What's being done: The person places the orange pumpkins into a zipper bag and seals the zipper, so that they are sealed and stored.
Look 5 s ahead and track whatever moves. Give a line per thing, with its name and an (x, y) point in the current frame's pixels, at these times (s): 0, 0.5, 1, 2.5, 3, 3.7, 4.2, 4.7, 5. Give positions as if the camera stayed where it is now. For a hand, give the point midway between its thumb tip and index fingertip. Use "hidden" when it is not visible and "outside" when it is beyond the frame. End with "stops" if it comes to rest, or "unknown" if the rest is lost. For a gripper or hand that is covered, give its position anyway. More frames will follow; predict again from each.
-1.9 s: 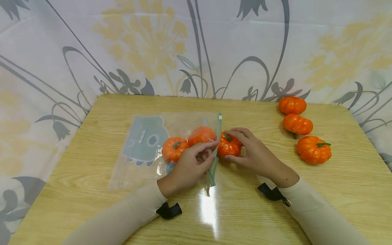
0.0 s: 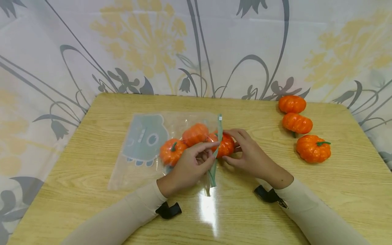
small orange pumpkin: (220, 145) (218, 142) (215, 141) (208, 143) (204, 145) stops
right hand: (224, 144) (224, 144) (225, 144) (225, 147) (223, 150) (233, 141) (246, 131) (263, 122) (270, 118)

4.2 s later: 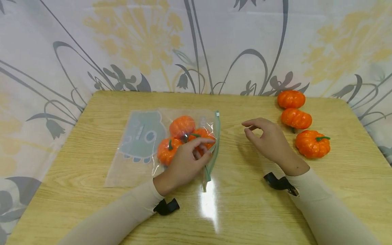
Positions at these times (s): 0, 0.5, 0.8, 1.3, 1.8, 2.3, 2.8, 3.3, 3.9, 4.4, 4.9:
small orange pumpkin: (296, 118) (296, 118) (296, 118) (296, 118) (296, 118) (297, 118) (296, 118) (294, 119) (290, 120) (283, 118) (275, 115)
right hand: (245, 127) (261, 118) (269, 114) (284, 109) (289, 107) (292, 110) (290, 113) (288, 115) (286, 117) (278, 116) (270, 113)

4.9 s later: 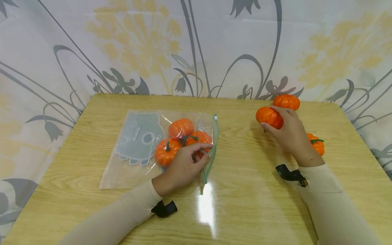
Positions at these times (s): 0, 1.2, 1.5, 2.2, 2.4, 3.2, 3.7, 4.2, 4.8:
small orange pumpkin: (270, 118) (246, 127) (241, 131) (232, 140) (230, 142) (225, 147) (222, 146) (219, 146) (216, 146)
right hand: (266, 117) (247, 121) (242, 125) (233, 133) (231, 135) (226, 138) (224, 139) (222, 144) (219, 146)

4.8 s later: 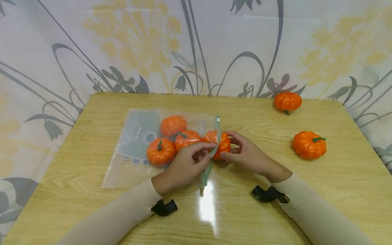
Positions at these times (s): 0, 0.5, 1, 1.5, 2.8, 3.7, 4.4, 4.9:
small orange pumpkin: (217, 144) (215, 144) (213, 143) (211, 141) (206, 138) stops
right hand: (220, 144) (223, 143) (220, 143) (223, 141) (221, 140) (228, 138) (231, 136) (233, 136)

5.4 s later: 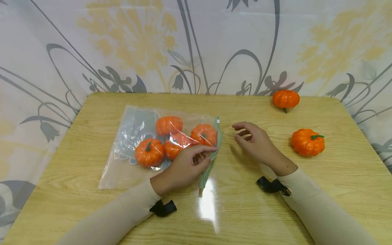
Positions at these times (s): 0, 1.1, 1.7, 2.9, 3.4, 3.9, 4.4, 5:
small orange pumpkin: (307, 142) (307, 142) (307, 142) (306, 143) (305, 143) (296, 145) (284, 144) (265, 140)
right hand: (235, 132) (250, 129) (283, 125) (299, 134) (299, 139) (290, 141) (279, 142) (261, 138)

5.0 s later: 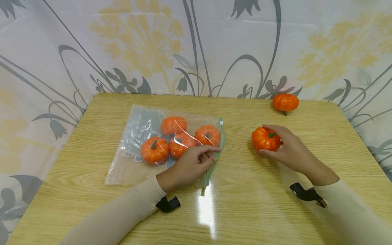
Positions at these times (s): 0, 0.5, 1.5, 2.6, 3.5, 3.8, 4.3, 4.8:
small orange pumpkin: (266, 140) (247, 136) (232, 141) (226, 145) (220, 145) (217, 145) (217, 144) (214, 142)
left hand: (219, 154) (217, 151) (212, 145) (216, 148) (218, 151) stops
right hand: (262, 139) (244, 135) (230, 140) (225, 144) (223, 147) (221, 146) (224, 145) (224, 145)

